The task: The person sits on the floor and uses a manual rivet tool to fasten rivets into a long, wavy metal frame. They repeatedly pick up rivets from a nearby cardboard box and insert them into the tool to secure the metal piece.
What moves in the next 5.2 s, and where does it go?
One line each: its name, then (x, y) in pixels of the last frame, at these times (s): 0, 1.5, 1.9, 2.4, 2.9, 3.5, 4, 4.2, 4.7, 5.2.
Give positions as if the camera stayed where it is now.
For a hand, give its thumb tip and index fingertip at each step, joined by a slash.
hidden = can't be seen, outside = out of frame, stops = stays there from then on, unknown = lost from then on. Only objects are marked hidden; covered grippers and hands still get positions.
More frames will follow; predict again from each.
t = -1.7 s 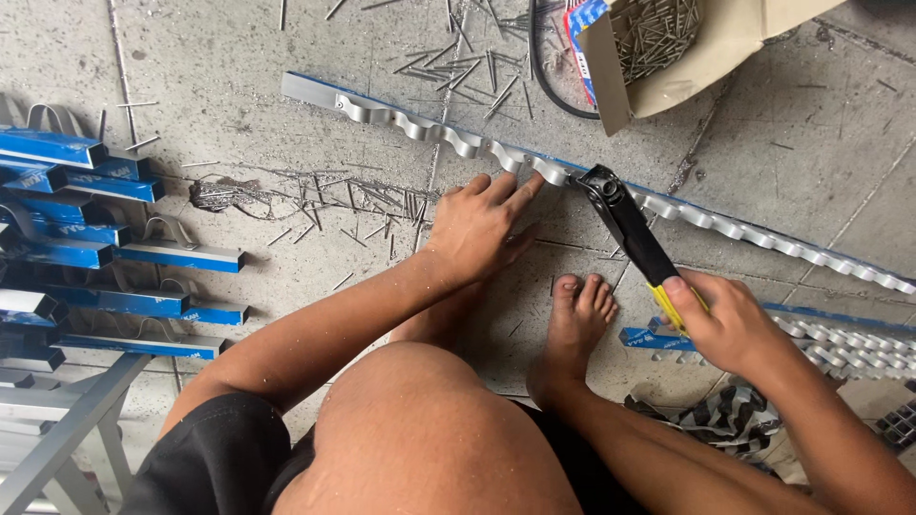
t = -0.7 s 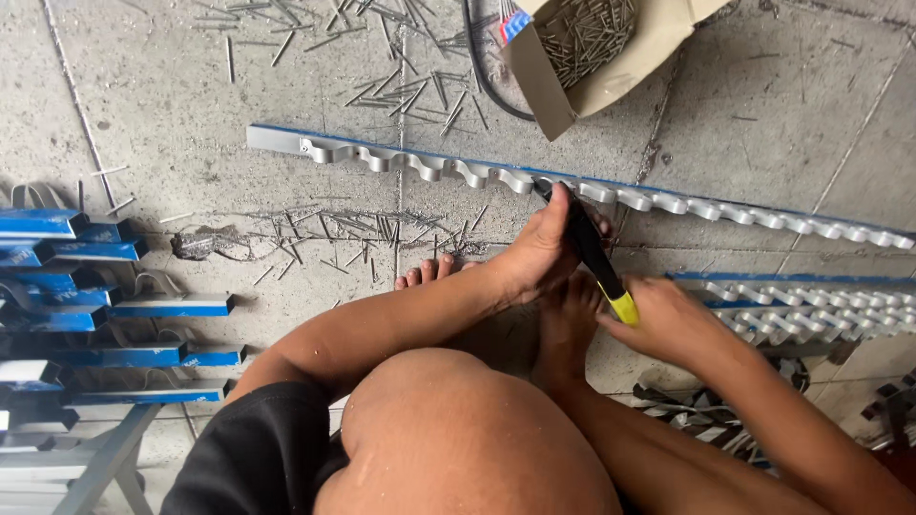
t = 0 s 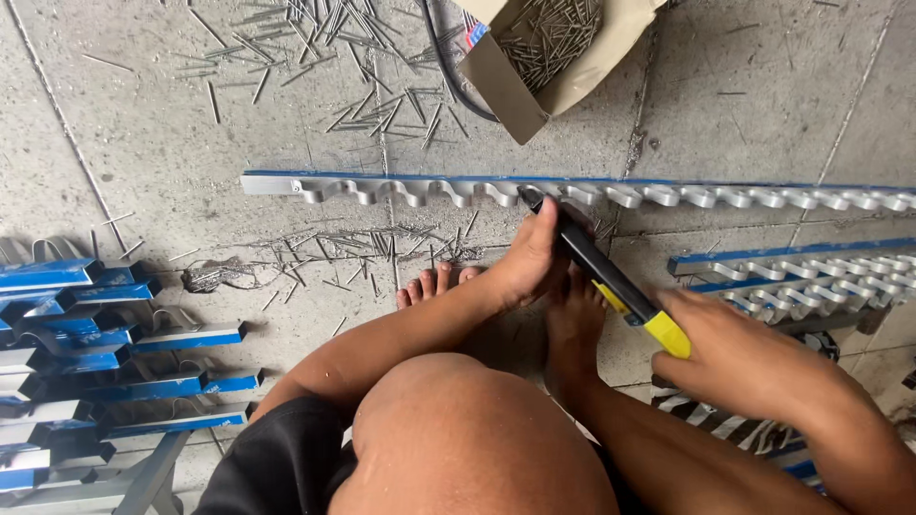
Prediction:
black hand riveter with yellow grips: (601, 267) (582, 243) (607, 271) (526, 314) (526, 306) (532, 300) (574, 229) (568, 231) stops
small silver rivet: hidden hidden hidden hidden (526, 46) (526, 247) (484, 178) hidden hidden hidden
left hand: (544, 188)/(589, 222) (573, 208)/(602, 223) (605, 298)/(575, 249) (523, 354)/(495, 297) (514, 342)/(499, 290) (517, 336)/(500, 278) (530, 280)/(500, 257) (456, 190)/(467, 161) (468, 180)/(453, 192) (467, 183)/(459, 189)
right hand: (649, 344)/(636, 294) (589, 277)/(606, 283) (663, 385)/(710, 367) (546, 49)/(548, 30) (535, 32)/(534, 23) (524, 247)/(524, 240) (568, 292)/(597, 283) (581, 288)/(584, 271) (581, 280)/(597, 273) (577, 279)/(596, 275)

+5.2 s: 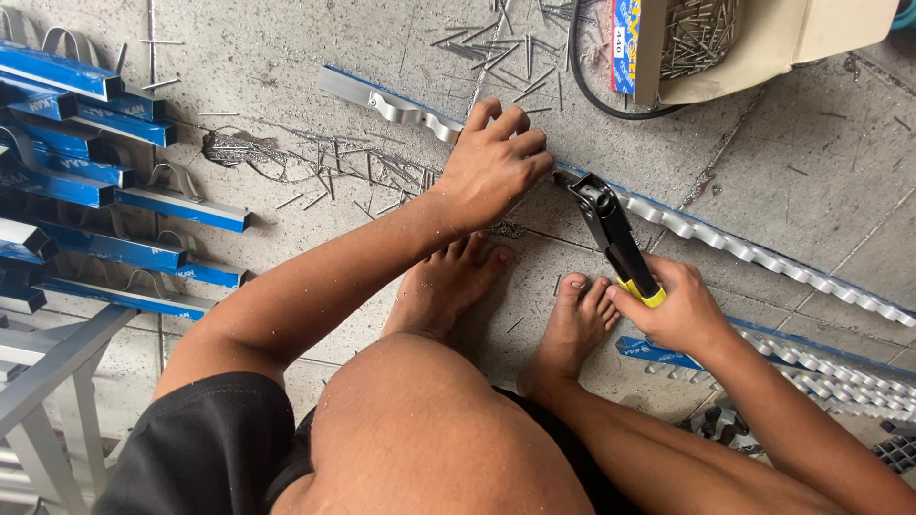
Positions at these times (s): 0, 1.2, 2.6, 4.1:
long blue and silver bar with wavy strip: (653, 210) (653, 208) (627, 213) (627, 213)
left hand: (547, 157)/(536, 161) (549, 162)/(538, 163) (592, 168)/(626, 217) (619, 179)/(636, 218)

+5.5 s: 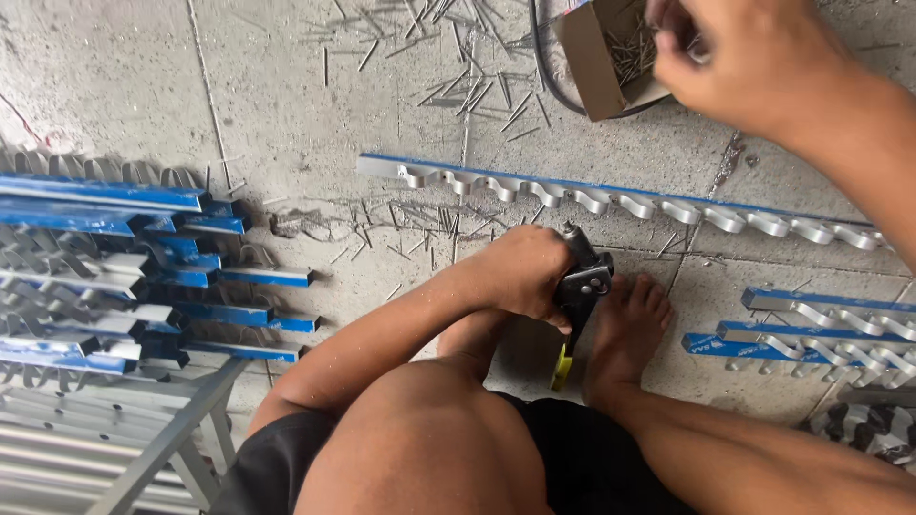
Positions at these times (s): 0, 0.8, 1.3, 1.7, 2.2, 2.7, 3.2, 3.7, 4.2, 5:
black hand riveter with yellow grips: (578, 303) (592, 294) (593, 294) (613, 216) (635, 230) (632, 230) (633, 227) (618, 215) (625, 215) (614, 228)
long blue and silver bar with wavy strip: (673, 207) (673, 207) (673, 207) (673, 207) (714, 193) (715, 196) (705, 198) (688, 202) (707, 198) (707, 198)
small silver rivet: hidden (605, 224) (599, 220) (521, 146) hidden hidden hidden hidden hidden hidden
left hand: (561, 334)/(553, 280) (571, 307)/(575, 266) (585, 312)/(585, 263) (607, 259)/(565, 220) (533, 175)/(528, 172) (535, 169)/(524, 175) (539, 174)/(527, 174) (535, 170)/(540, 138) (629, 191)/(622, 204) (562, 170)/(622, 206)

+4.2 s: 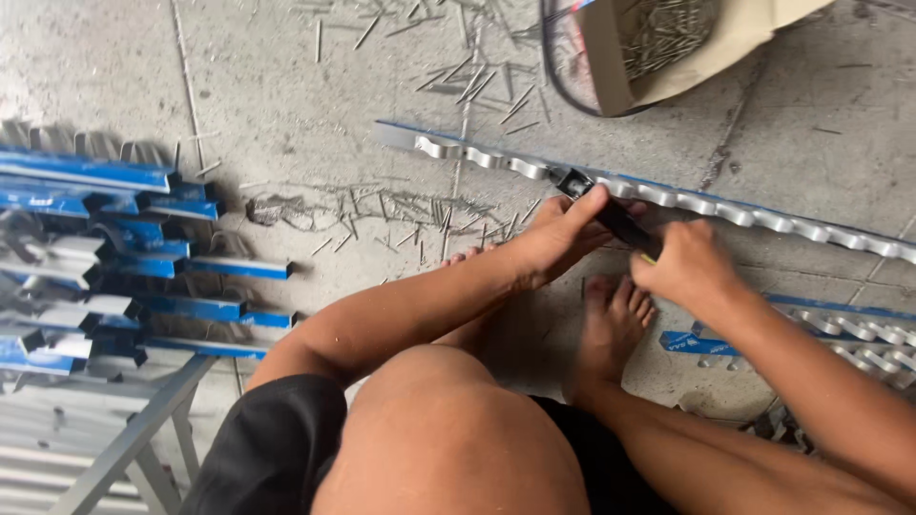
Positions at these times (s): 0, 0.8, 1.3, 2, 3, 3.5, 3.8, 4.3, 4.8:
black hand riveter with yellow grips: (614, 217) (604, 230) (623, 230) (626, 219) (599, 266) (582, 283) (591, 286) (595, 284) (625, 225)
left hand: (627, 193)/(612, 206) (559, 169)/(615, 207) (590, 159)/(633, 206) (608, 144)/(646, 194) (606, 307)/(594, 249) (565, 322)/(560, 260) (568, 310)/(571, 264) (585, 304)/(581, 256) (589, 291)/(569, 242)
right hand: (625, 253)/(650, 254) (618, 281)/(634, 276) (623, 281)/(638, 267) (620, 275)/(645, 274) (681, 131)/(675, 130) (641, 45)/(641, 34) (604, 197)/(605, 183) (610, 221)/(598, 203) (611, 289)/(635, 282)

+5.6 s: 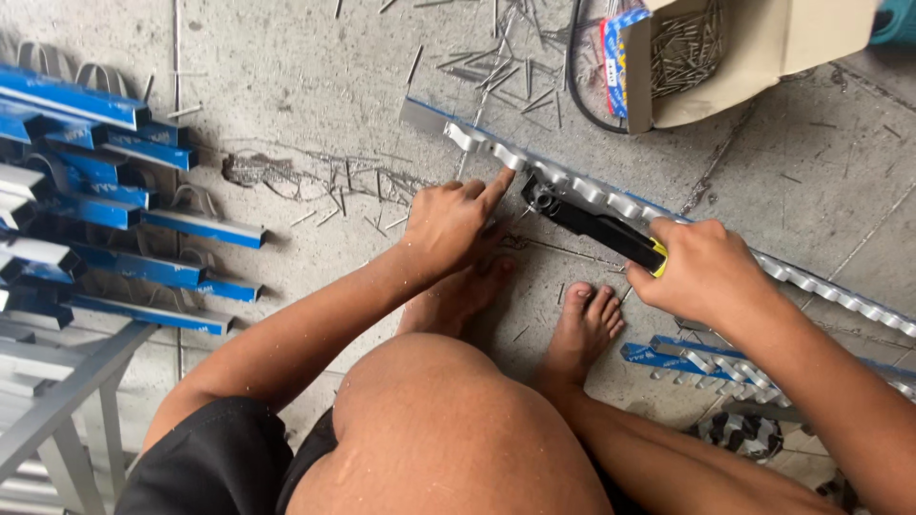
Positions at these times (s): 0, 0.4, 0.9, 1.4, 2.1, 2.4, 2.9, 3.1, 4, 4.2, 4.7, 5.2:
black hand riveter with yellow grips: (601, 229) (587, 231) (589, 219) (580, 225) (581, 234) (579, 243) (542, 213) (534, 216) (535, 268) (554, 265) (593, 279) (569, 298)
long blue and silver bar with wavy strip: (655, 216) (655, 216) (655, 216) (655, 216) (655, 216) (655, 216) (655, 216) (655, 216) (768, 244) (715, 252) (722, 255) (735, 263)
left hand: (505, 226)/(511, 164) (499, 234)/(514, 171) (594, 172)/(625, 209) (544, 178)/(593, 218) (527, 185)/(593, 219) (524, 183)/(586, 217) (493, 172)/(557, 200) (499, 183)/(551, 210) (543, 281)/(517, 258) (556, 292)/(529, 246) (591, 311)/(581, 256) (559, 320)/(538, 280)
right hand: (632, 269)/(659, 236) (591, 288)/(616, 289) (598, 270)/(614, 265) (589, 280)/(612, 265) (596, 296)/(613, 279) (597, 311)/(622, 269) (563, 264)/(576, 256) (558, 266)/(570, 257) (696, 232)/(687, 211) (691, 268)/(694, 239) (734, 281)/(743, 245) (630, 167)/(630, 151)

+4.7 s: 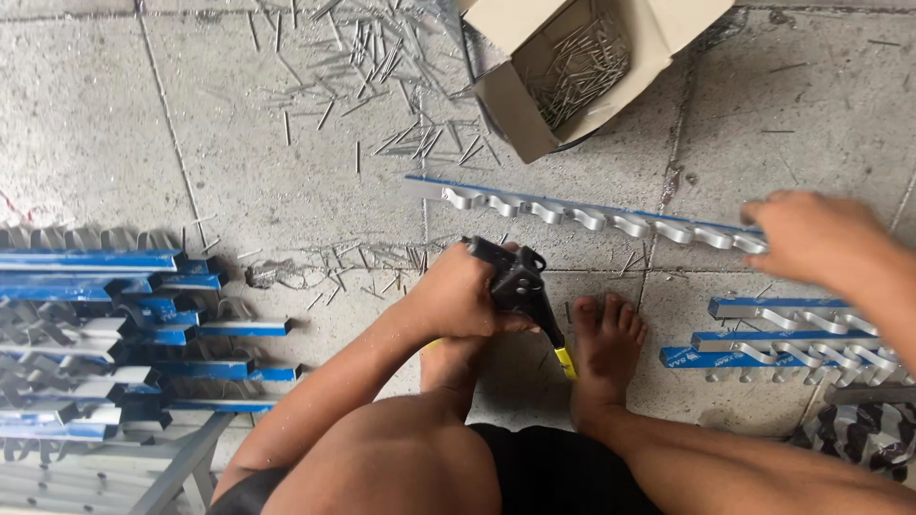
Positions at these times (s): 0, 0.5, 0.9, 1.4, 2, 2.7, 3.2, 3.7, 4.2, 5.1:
black hand riveter with yellow grips: (531, 302) (546, 320) (548, 319) (552, 312) (525, 284) (563, 257) (561, 251) (564, 253) (565, 253) (554, 249)
long blue and silver bar with wavy strip: (708, 235) (751, 238) stops
small silver rivet: hidden hidden hidden (532, 255) (481, 208) hidden hidden hidden hidden hidden
left hand: (537, 332)/(513, 283) (540, 343)/(514, 308) (537, 338)/(521, 304) (535, 325)/(529, 292) (556, 336)/(525, 283) (564, 224)/(565, 231) (516, 204)/(567, 226) (512, 200)/(566, 230) (515, 200)/(570, 230) (494, 208)/(550, 224)
right hand: (738, 258)/(742, 216) (576, 178)/(573, 163) (592, 311)/(597, 308) (528, 237)/(539, 232) (568, 285)/(542, 234) (582, 326)/(612, 302) (593, 318)/(614, 295) (586, 300)/(604, 286) (588, 298)/(608, 281) (582, 291)/(600, 287)

